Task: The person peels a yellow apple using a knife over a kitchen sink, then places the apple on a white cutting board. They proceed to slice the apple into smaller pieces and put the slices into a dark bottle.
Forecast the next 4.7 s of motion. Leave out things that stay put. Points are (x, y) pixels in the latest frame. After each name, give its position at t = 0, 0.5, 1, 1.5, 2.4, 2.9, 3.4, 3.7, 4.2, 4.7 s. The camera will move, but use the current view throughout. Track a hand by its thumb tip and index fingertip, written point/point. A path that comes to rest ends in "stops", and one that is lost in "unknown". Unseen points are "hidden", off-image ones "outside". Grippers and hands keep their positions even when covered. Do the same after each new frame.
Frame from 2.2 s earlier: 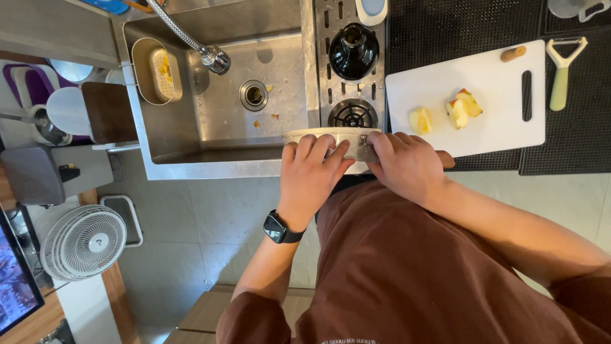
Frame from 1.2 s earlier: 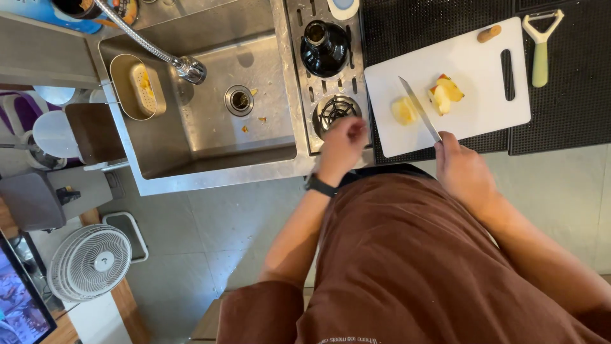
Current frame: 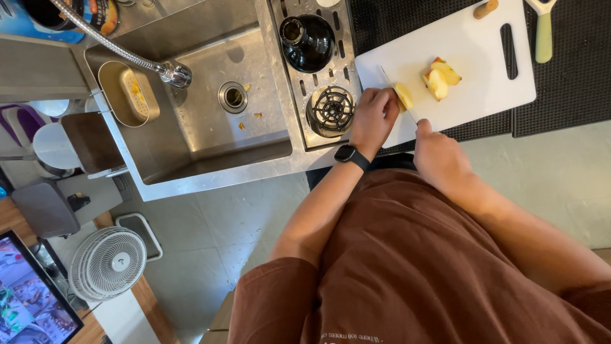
kitchen knife with wooden handle: (412, 118) (412, 114) (415, 116) (414, 122) (411, 119) (409, 121) (459, 149) (443, 139) (437, 131) (436, 134)
peeled yellow apple slice: hidden hidden (408, 95) (421, 89) stops
left hand: (391, 98)/(393, 98) (394, 99)/(397, 98) (381, 109)/(382, 100) (393, 106)/(392, 103) (393, 105)/(392, 99) (389, 100)/(390, 105) (397, 107)/(393, 105) (395, 98)/(389, 95) (396, 111)/(396, 96) (393, 111)/(391, 101)
right hand: (422, 141)/(426, 133) (417, 132)/(422, 125) (424, 139)/(428, 128) (424, 143)/(428, 131) (421, 138)/(423, 131) (416, 137)/(419, 129) (473, 172)/(477, 161) (452, 160)/(456, 154) (446, 153)/(450, 145) (444, 153)/(447, 144)

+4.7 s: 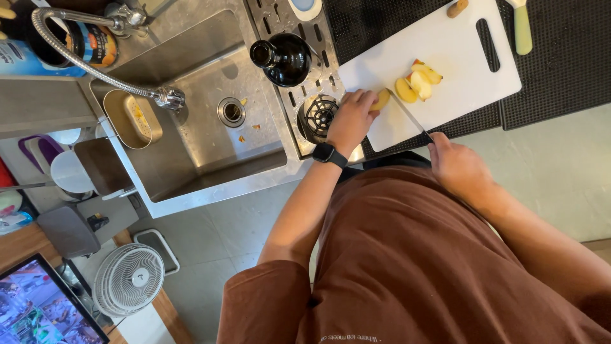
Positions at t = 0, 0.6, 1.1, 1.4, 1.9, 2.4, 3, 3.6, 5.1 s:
kitchen knife with wooden handle: (424, 132) (420, 129) (417, 127) (417, 127) (416, 131) (413, 133) (411, 135) (414, 132) (407, 137)
right hand: (432, 150)/(436, 140) (429, 149)/(433, 140) (429, 150)/(432, 140) (429, 148)/(433, 140) (424, 149)/(429, 146) (422, 153)/(428, 149) (420, 155)/(426, 151) (422, 152)/(427, 147) (417, 156)/(425, 152)

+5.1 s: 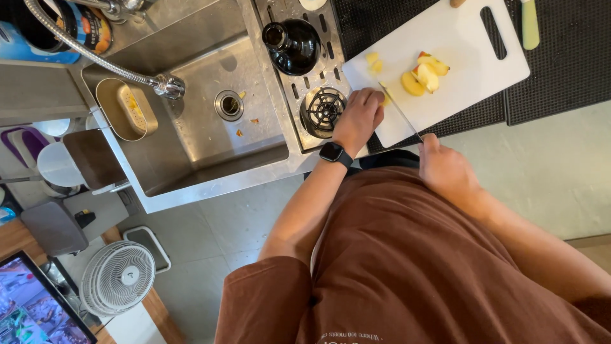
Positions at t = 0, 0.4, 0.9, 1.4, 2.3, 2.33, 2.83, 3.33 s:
kitchen knife with wooden handle: (413, 130) (410, 132) (412, 133) (415, 131) (513, 68) (514, 67) (504, 67) (504, 67)
peeled apple chunk cut into strips: (385, 97) (383, 99) (382, 97) (381, 97) (461, 42) (460, 42) (456, 44) (465, 41)
left hand: (380, 108)/(380, 101) (381, 104)/(377, 104) (382, 108)/(380, 102) (384, 106)/(380, 107) (360, 85)/(376, 65) (361, 85)/(376, 67) (375, 85)/(378, 84) (379, 79)/(380, 69)
right hand: (422, 150)/(430, 147) (418, 149)/(425, 150) (422, 154)/(430, 150) (428, 150)/(432, 149) (519, 89)/(530, 58) (520, 89)/(528, 59) (451, 56)/(465, 36) (460, 57)/(471, 37)

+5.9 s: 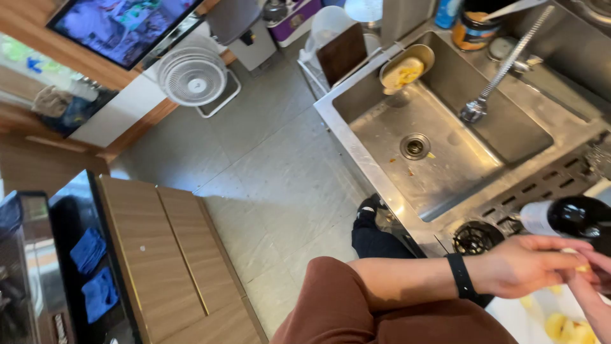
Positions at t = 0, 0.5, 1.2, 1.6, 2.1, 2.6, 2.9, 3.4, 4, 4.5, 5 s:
peeled apple chunk cut into strips: (578, 261) (605, 255) outside outside outside outside outside outside outside outside outside
left hand: (576, 261)/(591, 248) (600, 248)/(607, 241) outside outside outside outside outside outside outside outside outside
right hand: (566, 268)/(580, 249) outside outside outside outside outside outside outside outside outside outside

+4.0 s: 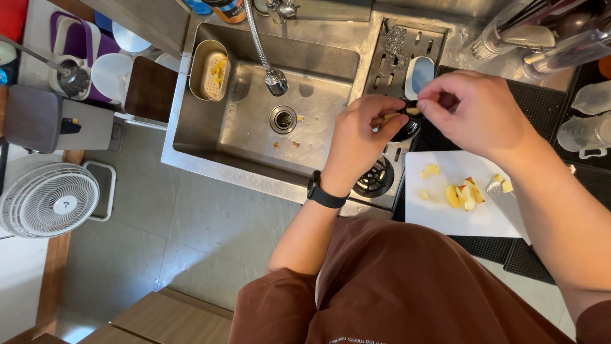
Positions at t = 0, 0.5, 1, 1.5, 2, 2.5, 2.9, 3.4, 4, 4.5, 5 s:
peeled apple chunk cut into strips: (393, 117) (415, 110) (404, 107) (393, 103) hidden hidden hidden hidden hidden hidden hidden
bunch of small apple bits: (430, 171) (430, 171) (430, 171) (430, 171) (430, 171) (430, 171) (430, 171) (430, 171) (427, 173) (441, 167) (479, 134)
left hand: (403, 119)/(405, 106) (406, 110)/(410, 108) (408, 106)/(416, 119) (402, 107)/(401, 96) (389, 110)/(386, 100) (390, 107)/(386, 98) (401, 123)/(427, 105) (434, 116)/(422, 110) (425, 134)/(427, 96) (419, 182)/(421, 171) (422, 201)/(426, 181)
right hand: (425, 105)/(421, 100) (427, 101)/(426, 95) (440, 100)/(436, 96) (430, 109)/(419, 105) (440, 124)/(429, 118) (414, 113)/(410, 107) (465, 112)/(459, 98) (504, 154)/(500, 151) (429, 179)/(427, 168) (442, 168)/(437, 164) (479, 139)/(476, 128)

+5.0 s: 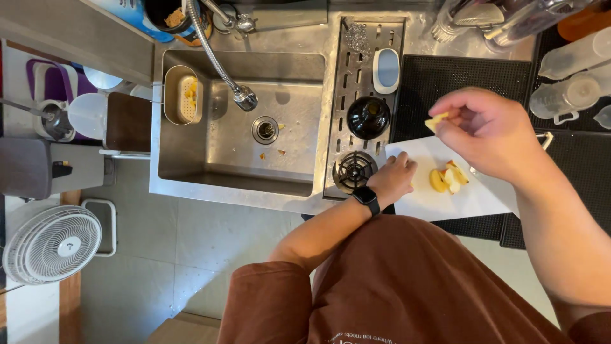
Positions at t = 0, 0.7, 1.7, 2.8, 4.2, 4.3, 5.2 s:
bunch of small apple bits: (436, 120) hidden (375, 100) hidden hidden hidden hidden
small apple sliver: hidden hidden hidden hidden (340, 133) (341, 126) (388, 101)
left hand: (409, 189)/(410, 169) (404, 175)/(411, 173) (405, 172)/(412, 172) (406, 159)/(414, 156) (336, 134)/(341, 125) (338, 128)/(341, 119) (391, 113)/(389, 96)
right hand: (439, 125)/(433, 115) (379, 119)/(367, 110) (382, 103)/(374, 93) (398, 100)/(396, 89) (372, 101)/(370, 99) (372, 103)/(370, 104) (450, 180)/(447, 171)

